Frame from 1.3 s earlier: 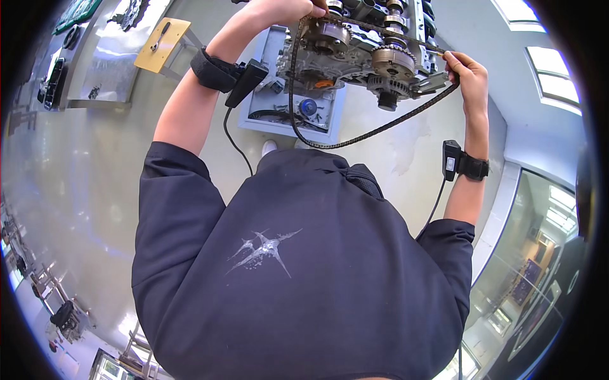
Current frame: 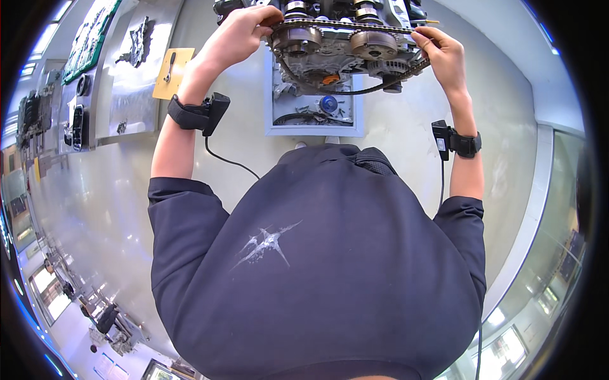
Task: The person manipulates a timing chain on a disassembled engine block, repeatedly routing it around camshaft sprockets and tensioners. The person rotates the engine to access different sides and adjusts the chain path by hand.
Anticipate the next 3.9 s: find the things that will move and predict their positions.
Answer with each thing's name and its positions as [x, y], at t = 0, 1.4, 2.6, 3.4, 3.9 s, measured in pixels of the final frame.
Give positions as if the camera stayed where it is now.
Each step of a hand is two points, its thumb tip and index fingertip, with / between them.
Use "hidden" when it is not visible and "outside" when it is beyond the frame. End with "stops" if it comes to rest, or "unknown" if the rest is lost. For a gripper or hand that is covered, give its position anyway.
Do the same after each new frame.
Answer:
left hand: [265, 28]/[280, 15] [282, 53]/[283, 48] [275, 33]/[276, 24] [278, 23]/[278, 16] [276, 25]/[276, 19]
right hand: [413, 34]/[411, 30] [418, 36]/[417, 33] [426, 26]/[424, 22] [424, 31]/[422, 29] [422, 34]/[420, 31]

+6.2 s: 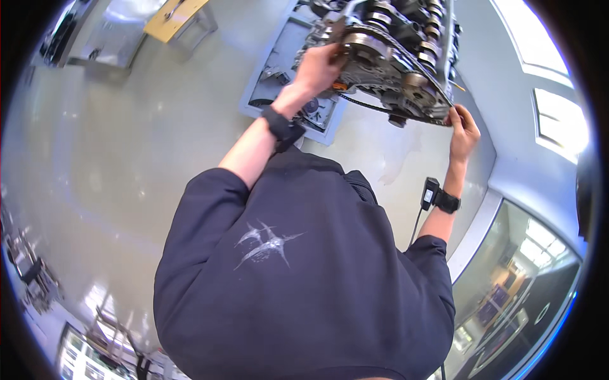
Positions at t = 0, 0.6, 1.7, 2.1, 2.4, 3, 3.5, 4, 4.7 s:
metal timing chain: [400, 48] [417, 68] [425, 69] [423, 68] [420, 61] [422, 64] [420, 67] [419, 66] [417, 55]
left hand: [342, 56]/[341, 51] [385, 52]/[391, 46] [419, 54]/[422, 49] [418, 52]/[419, 47] [419, 48]/[421, 42] [420, 51]/[422, 45] [413, 60]/[415, 54] [409, 59]/[409, 53] [404, 46]/[407, 39]
right hand: [451, 107]/[451, 102] [444, 102]/[445, 97] [443, 104]/[444, 95] [440, 103]/[440, 92] [436, 96]/[435, 85] [438, 100]/[438, 91] [431, 101]/[437, 90] [426, 98]/[436, 89] [423, 88]/[426, 83]

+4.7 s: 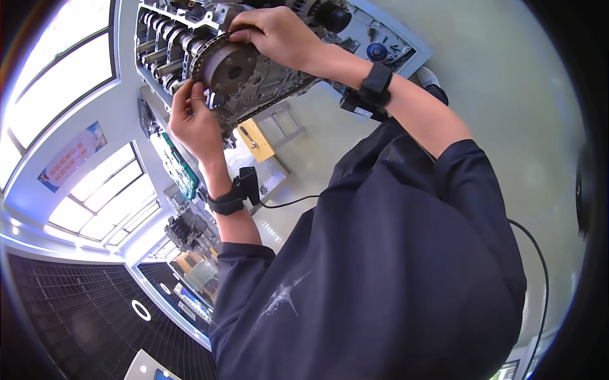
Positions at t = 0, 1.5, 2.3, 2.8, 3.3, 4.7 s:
metal timing chain: [207, 49] [222, 76] [234, 70] [228, 66] [228, 66] [328, 59]
left hand: [199, 85]/[193, 81] [207, 133]/[200, 127] [209, 126]/[201, 122] [302, 135]/[299, 130] [337, 109]/[337, 106] [329, 68]/[323, 60]
right hand: [238, 34]/[232, 29] [266, 29]/[258, 22] [282, 24]/[275, 11] [384, 38]/[382, 28] [386, 68]/[385, 63] [340, 54]/[330, 46]

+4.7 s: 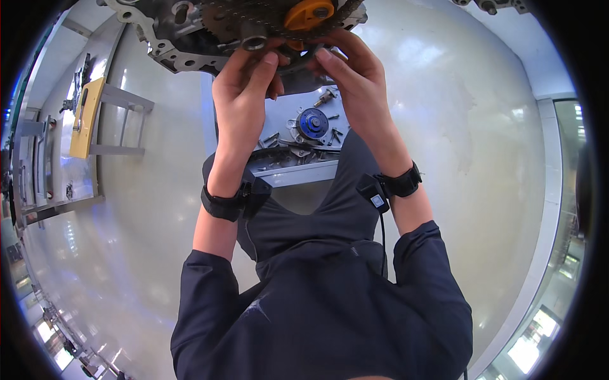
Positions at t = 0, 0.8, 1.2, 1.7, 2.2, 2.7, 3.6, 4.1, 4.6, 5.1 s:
metal timing chain: [297, 36] [286, 62] [291, 68] [271, 60] [256, 48] [261, 46] [218, 28] [197, 28] [178, 33] [175, 37]
left hand: [275, 57]/[276, 40] [277, 77]/[288, 61] [276, 78]/[284, 74] [259, 70]/[267, 64] [252, 54]/[255, 49] [257, 51]/[255, 46] [247, 48]/[250, 47] [235, 45]/[237, 45] [226, 48]/[229, 49] [215, 45]/[215, 51]
right hand: [325, 53]/[319, 31] [338, 47]/[322, 39] [333, 61]/[319, 53] [304, 53]/[299, 45] [285, 38]/[285, 33] [277, 41]/[289, 32] [275, 32]/[282, 35] [265, 32]/[268, 32] [250, 45]/[248, 44] [245, 47]/[241, 47]

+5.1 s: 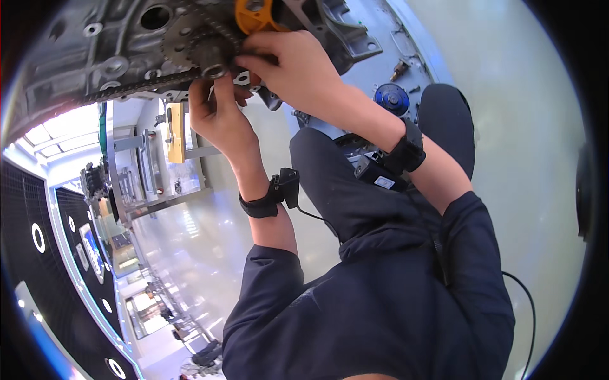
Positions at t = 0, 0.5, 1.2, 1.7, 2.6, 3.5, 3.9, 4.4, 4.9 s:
metal timing chain: [193, 73] [202, 67] [207, 56] [195, 64] [188, 68] [194, 63] [206, 59] [203, 62] [211, 57]
left hand: [219, 71]/[227, 73] [221, 67]/[223, 64] [229, 61]/[232, 61] [213, 66]/[208, 66] [207, 67]/[208, 71] [215, 66]/[217, 65] [233, 61]/[237, 60] [222, 64]/[223, 61] [231, 65]/[225, 59]
right hand: [243, 62]/[246, 61] [246, 60]/[251, 61] [255, 52]/[261, 57] [255, 55]/[269, 54] [241, 39]/[250, 29] [254, 49]/[258, 42] [257, 50]/[264, 52] [256, 52]/[264, 55] [266, 52]/[272, 52]

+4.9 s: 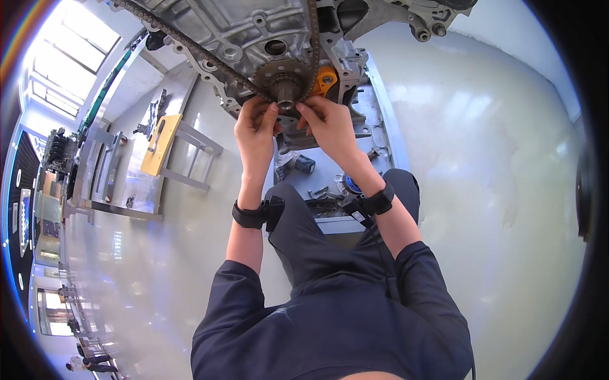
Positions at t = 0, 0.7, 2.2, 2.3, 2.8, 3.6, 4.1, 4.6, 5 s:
metal timing chain: [262, 92] [267, 96] [268, 91] [268, 89] [267, 95] [259, 92] [246, 83] stops
left hand: [275, 105]/[269, 99] [280, 106]/[276, 104] [291, 108]/[290, 110] [290, 106]/[290, 107] [288, 110]/[286, 110] [228, 95]/[229, 95] [195, 38]/[189, 55] [195, 50]/[186, 71] [197, 51]/[190, 75]

